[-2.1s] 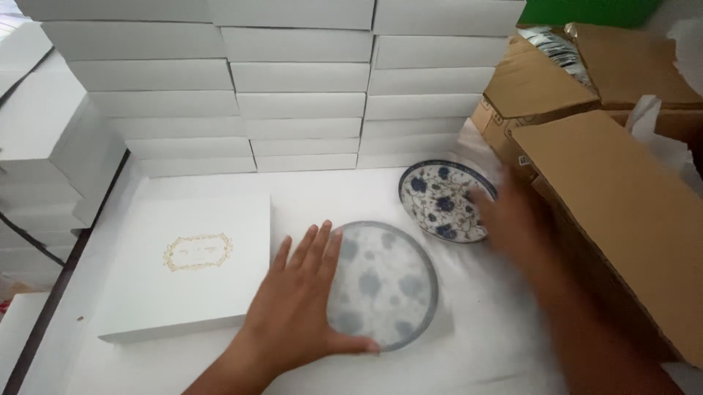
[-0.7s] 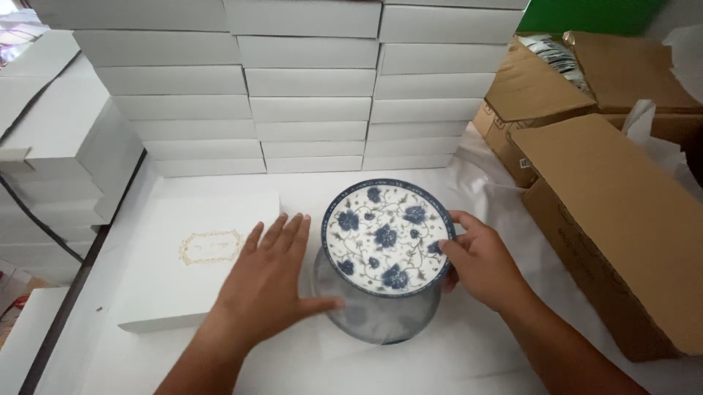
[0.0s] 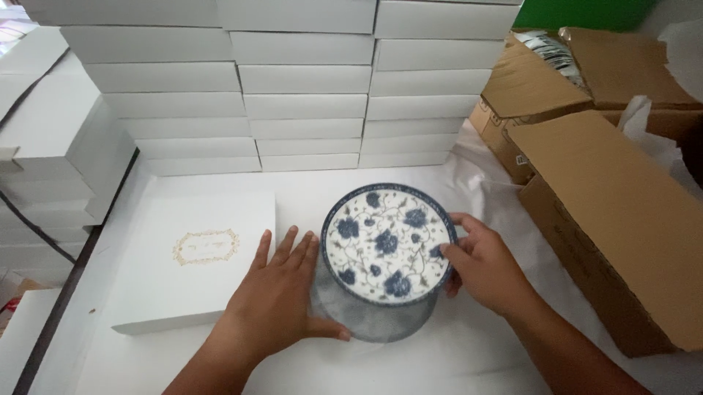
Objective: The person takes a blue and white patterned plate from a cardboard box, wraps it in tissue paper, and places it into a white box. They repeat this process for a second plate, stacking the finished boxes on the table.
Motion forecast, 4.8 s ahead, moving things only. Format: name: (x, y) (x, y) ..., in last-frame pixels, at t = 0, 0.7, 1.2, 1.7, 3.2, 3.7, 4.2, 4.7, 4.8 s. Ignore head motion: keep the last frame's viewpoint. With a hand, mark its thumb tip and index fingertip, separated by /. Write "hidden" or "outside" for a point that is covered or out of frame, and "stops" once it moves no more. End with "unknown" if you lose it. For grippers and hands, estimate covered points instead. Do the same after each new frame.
blue and white floral plate: (388, 244) (378, 270) (374, 278) (385, 266) (466, 335) stops
white tissue paper sheet: (373, 325) (373, 325) (373, 325) (391, 333) (489, 298) stops
white box with gold emblem: (200, 258) (200, 258) (200, 258) (200, 258) (281, 286) (315, 345) (331, 343) (322, 348) (322, 351)
left hand: (352, 341)/(315, 239) (339, 331)/(329, 242) (340, 303)/(312, 235) (337, 272)/(324, 209) (219, 355)/(231, 299) outside/(229, 343) outside/(269, 339) outside/(253, 347) outside/(253, 348)
right hand: (443, 245)/(433, 226) (431, 271)/(424, 241) (428, 256)/(434, 230) (425, 262)/(419, 247) (360, 381)/(362, 291) outside/(434, 305) outside/(334, 372) outside/(335, 380) outside/(335, 378)

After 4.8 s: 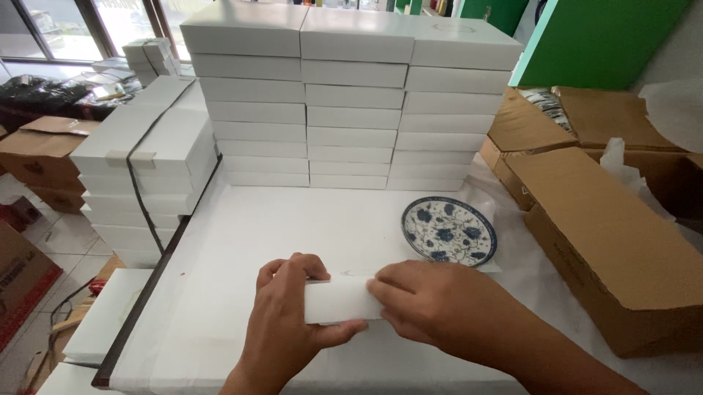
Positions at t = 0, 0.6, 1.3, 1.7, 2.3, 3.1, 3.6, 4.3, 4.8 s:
blue and white floral plate: (448, 232) (448, 232) (448, 232) (448, 232) (448, 232) (448, 232) (448, 232) (455, 229) (478, 258)
white tissue paper sheet: (487, 267) (487, 267) (487, 267) hidden hidden hidden hidden (471, 274) (482, 331)
white box with gold emblem: (362, 298) (366, 300) (355, 298) (365, 287) (389, 293) (376, 267) (367, 278) (353, 234) (345, 235)
left hand: (365, 325)/(320, 282) (364, 327)/(321, 281) (360, 328)/(315, 269) (356, 308)/(295, 294) (362, 307)/(353, 292) (303, 317)/(341, 265) (276, 319)/(316, 272) (318, 302)/(338, 232) (356, 304)/(376, 273)
right hand: (387, 309)/(378, 290) (387, 330)/(368, 272) (379, 305)/(367, 275) (386, 266)/(373, 262) (379, 276)/(367, 261) (444, 254)/(468, 191) (464, 251)/(450, 235) (489, 250)/(488, 247) (512, 293)/(511, 260)

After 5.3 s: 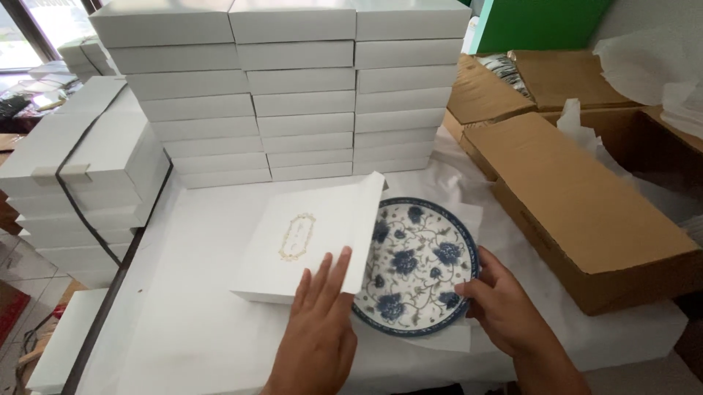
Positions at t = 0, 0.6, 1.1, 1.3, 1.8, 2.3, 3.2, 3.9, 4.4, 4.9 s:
blue and white floral plate: (412, 264) (444, 264) (433, 272) hidden hidden hidden (326, 212) (326, 202) (306, 191) (313, 185)
white box with gold emblem: (313, 241) (349, 262) (343, 276) (352, 279) (360, 270) (357, 262) (335, 233) (333, 231) (329, 224) (333, 229)
left hand: (342, 324)/(357, 309) (408, 370)/(422, 338) (290, 272)/(278, 248) (302, 274)/(294, 251) (308, 277)/(277, 253) (304, 281)/(311, 267) (272, 269)/(253, 225) (274, 239)/(252, 201) (275, 241)/(273, 211) (275, 229)/(272, 218)
right hand: (457, 284)/(452, 247) (434, 286)/(428, 255) (427, 289)/(412, 254) (423, 291)/(408, 250) (433, 272)/(423, 250) (507, 243)/(471, 249) (352, 247)/(391, 222) (372, 245)/(395, 208) (396, 210)/(375, 176) (399, 207)/(405, 190)

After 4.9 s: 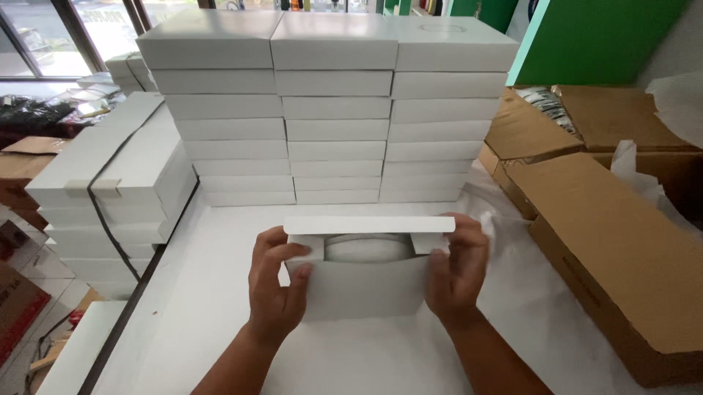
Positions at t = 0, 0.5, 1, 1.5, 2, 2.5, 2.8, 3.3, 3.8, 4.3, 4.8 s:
white box with gold emblem: (366, 269) (365, 271) (369, 270) (369, 271) (365, 271) (360, 268) (358, 269) (354, 271) (367, 269) (366, 269) (373, 344)
left hand: (303, 263)/(301, 250) (302, 259)/(301, 242) (292, 250)/(299, 248) (307, 264)/(294, 248) (320, 272)/(313, 249) (330, 263)/(330, 249) (329, 260)/(325, 259) (319, 254)/(321, 258) (271, 261)/(253, 243) (268, 285)/(300, 282) (307, 331)/(296, 297)
right hand: (440, 250)/(447, 231) (442, 256)/(434, 239) (447, 249)/(436, 240) (453, 250)/(434, 241) (411, 269)/(417, 249) (405, 255)/(401, 247) (372, 260)/(369, 259) (379, 253)/(374, 264) (475, 265)/(472, 249) (462, 262)/(442, 294) (459, 308)/(422, 313)

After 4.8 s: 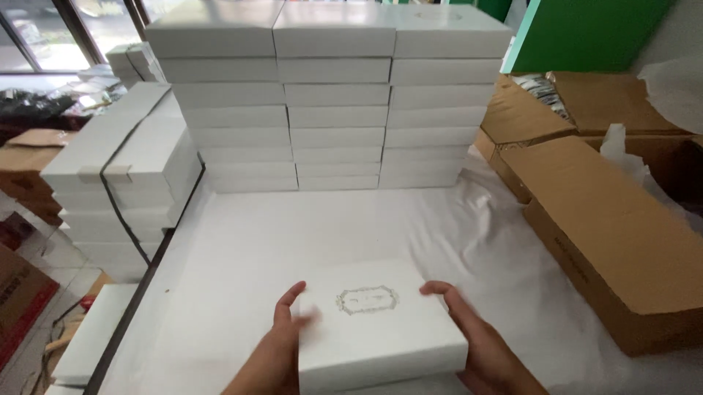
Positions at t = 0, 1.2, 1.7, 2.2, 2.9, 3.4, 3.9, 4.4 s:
white box with gold emblem: (376, 320) (247, 221) stops
white box with gold emblem: hidden outside outside outside outside outside outside (322, 243)
left hand: (314, 310)/(302, 280) (233, 256)/(196, 214) (233, 256)/(193, 214) (225, 257)/(194, 221) outside outside outside (256, 219)/(247, 209)
right hand: (455, 286)/(421, 292) (270, 258)/(297, 211) (276, 262)/(299, 217) (273, 284)/(306, 223) (378, 291)/(360, 251) (393, 284)/(373, 248) (362, 299)/(351, 264) (424, 227)/(388, 212)

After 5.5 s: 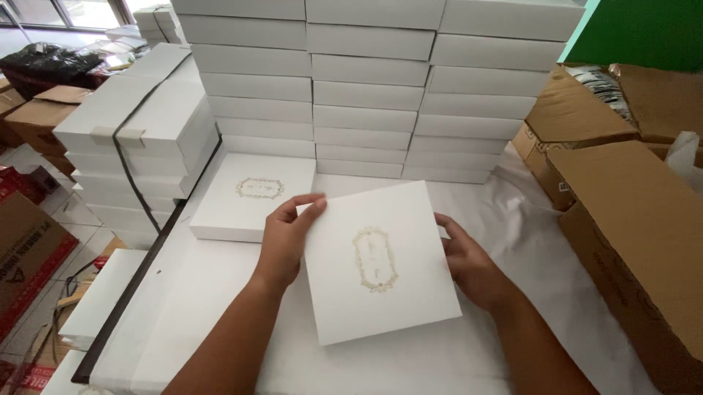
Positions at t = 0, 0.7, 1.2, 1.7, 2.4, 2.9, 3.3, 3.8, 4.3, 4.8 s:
white box with gold emblem: (379, 261) (394, 232) (398, 224) (393, 221) (375, 223) stops
left hand: (323, 201)/(319, 191) (366, 278)/(383, 226) (367, 257)/(352, 213) (370, 258)/(352, 209) (342, 275)/(359, 238) (342, 277)/(359, 238) (343, 277)/(355, 238) stops
right hand: (452, 254)/(426, 217) (456, 218)/(443, 233) (454, 228)/(463, 192) (436, 254)/(449, 220) (523, 141)/(564, 111) outside outside outside outside outside

